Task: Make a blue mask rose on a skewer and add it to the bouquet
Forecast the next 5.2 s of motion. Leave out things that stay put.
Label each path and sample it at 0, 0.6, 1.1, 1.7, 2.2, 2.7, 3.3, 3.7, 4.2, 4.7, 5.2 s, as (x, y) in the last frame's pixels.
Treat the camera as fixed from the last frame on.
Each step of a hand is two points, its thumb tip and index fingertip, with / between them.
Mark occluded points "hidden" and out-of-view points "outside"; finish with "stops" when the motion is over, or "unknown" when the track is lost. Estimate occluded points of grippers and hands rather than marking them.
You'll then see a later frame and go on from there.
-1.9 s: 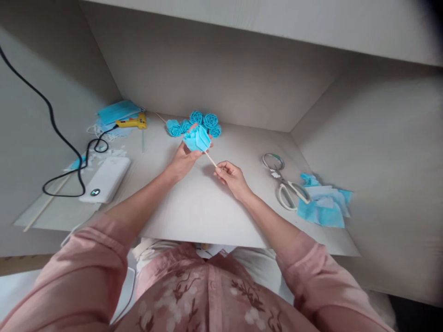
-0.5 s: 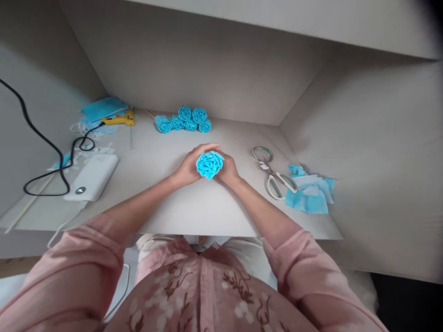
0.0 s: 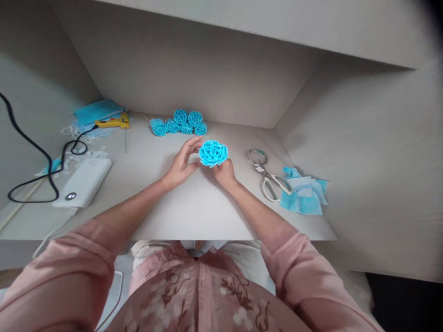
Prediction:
blue mask rose on a skewer: (213, 153) (227, 130) (218, 141) (197, 157) (204, 148) (201, 148) (198, 149) (199, 147) (202, 141) (208, 141) (212, 138)
left hand: (204, 165)/(203, 138) (204, 157)/(204, 139) (203, 169)/(188, 118) (210, 177)/(195, 120) (190, 159)/(192, 117) (192, 139)/(191, 136) (192, 139)/(186, 139) (175, 122)/(172, 127) (101, 114)/(96, 120) (91, 137)/(68, 132) (156, 131)/(157, 139)
right hand: (208, 160)/(204, 162) (202, 159)/(197, 158) (206, 159)/(202, 162) (202, 165)/(199, 169) (212, 157)/(206, 159) (215, 156)/(206, 156) (214, 156)/(205, 155) (215, 156)/(208, 154) (215, 155)/(209, 154) (215, 154)/(210, 155) (216, 153)/(211, 157)

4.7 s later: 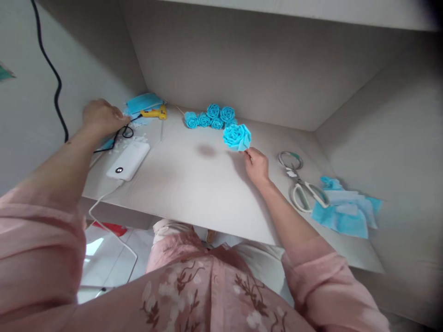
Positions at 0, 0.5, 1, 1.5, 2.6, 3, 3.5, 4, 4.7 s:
blue mask rose on a skewer: (237, 137) (241, 135) (250, 135) (245, 138) (238, 140) (236, 143) (247, 136) (262, 130) (284, 118)
left hand: (136, 124)/(119, 119) (189, 123)/(189, 130) (263, 162)/(269, 89) (263, 152)/(264, 95) (243, 125)/(242, 129) (241, 126)/(235, 132) (232, 104)/(249, 93) (248, 145)/(253, 101) (226, 220)/(241, 195)
right hand: (242, 152)/(237, 152) (243, 151)/(237, 154) (240, 153)/(235, 156) (238, 154)/(233, 159) (241, 153)/(236, 158) (240, 154)/(235, 157) (243, 150)/(237, 154) (247, 147)/(242, 149) (256, 141)/(251, 140)

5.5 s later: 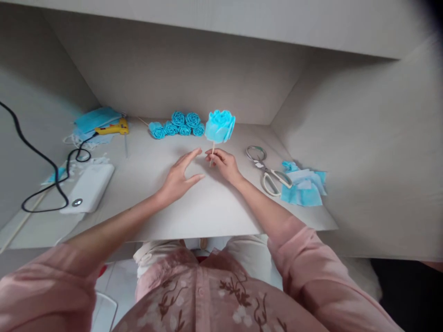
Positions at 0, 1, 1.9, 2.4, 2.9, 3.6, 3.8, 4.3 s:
blue mask rose on a skewer: (219, 126) (212, 148) (205, 151) (211, 165) (205, 157) (176, 115) (162, 108) (163, 119)
left hand: (204, 174)/(202, 147) (224, 164)/(218, 131) (204, 153)/(204, 153) (213, 163)/(211, 160) (208, 156)/(206, 158) (180, 118)/(176, 117) (157, 105)/(153, 109) (157, 117)/(159, 116)
right hand: (210, 154)/(204, 154) (211, 158)/(208, 160) (205, 167)/(217, 132) (201, 170)/(200, 154) (201, 172)/(204, 137) (210, 157)/(212, 139) (209, 156)/(208, 145) (211, 153)/(207, 147)

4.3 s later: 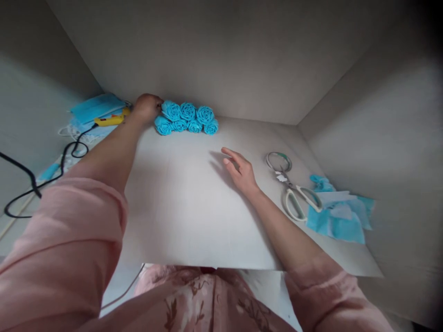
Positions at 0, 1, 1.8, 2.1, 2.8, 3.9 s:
left hand: (164, 109)/(166, 107) (177, 112)/(171, 97) (174, 113)/(165, 95) (154, 98)/(151, 92) (163, 113)/(165, 112) (161, 108)/(160, 108)

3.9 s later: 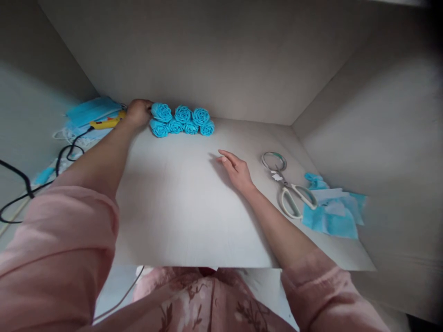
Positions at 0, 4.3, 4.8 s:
right hand: (222, 157)/(216, 152) (199, 131)/(215, 105) (203, 133)/(218, 108)

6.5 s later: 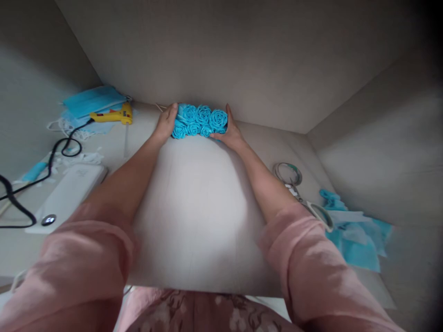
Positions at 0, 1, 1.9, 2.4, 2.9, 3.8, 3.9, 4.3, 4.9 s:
blue mask rose on a skewer: (187, 113) (207, 119) (203, 117) hidden hidden (202, 116) stops
bunch of blue mask roses: (201, 125) (219, 130) stops
left hand: (176, 103)/(185, 107) (210, 115)/(208, 116) (200, 115)/(196, 104) unknown
right hand: (206, 137)/(225, 103) (224, 139)/(245, 108) (226, 140)/(246, 107) (233, 140)/(252, 115) (230, 139)/(250, 115) (231, 142)/(251, 118) (231, 141)/(251, 118) (229, 140)/(248, 118) (239, 130)/(252, 110)

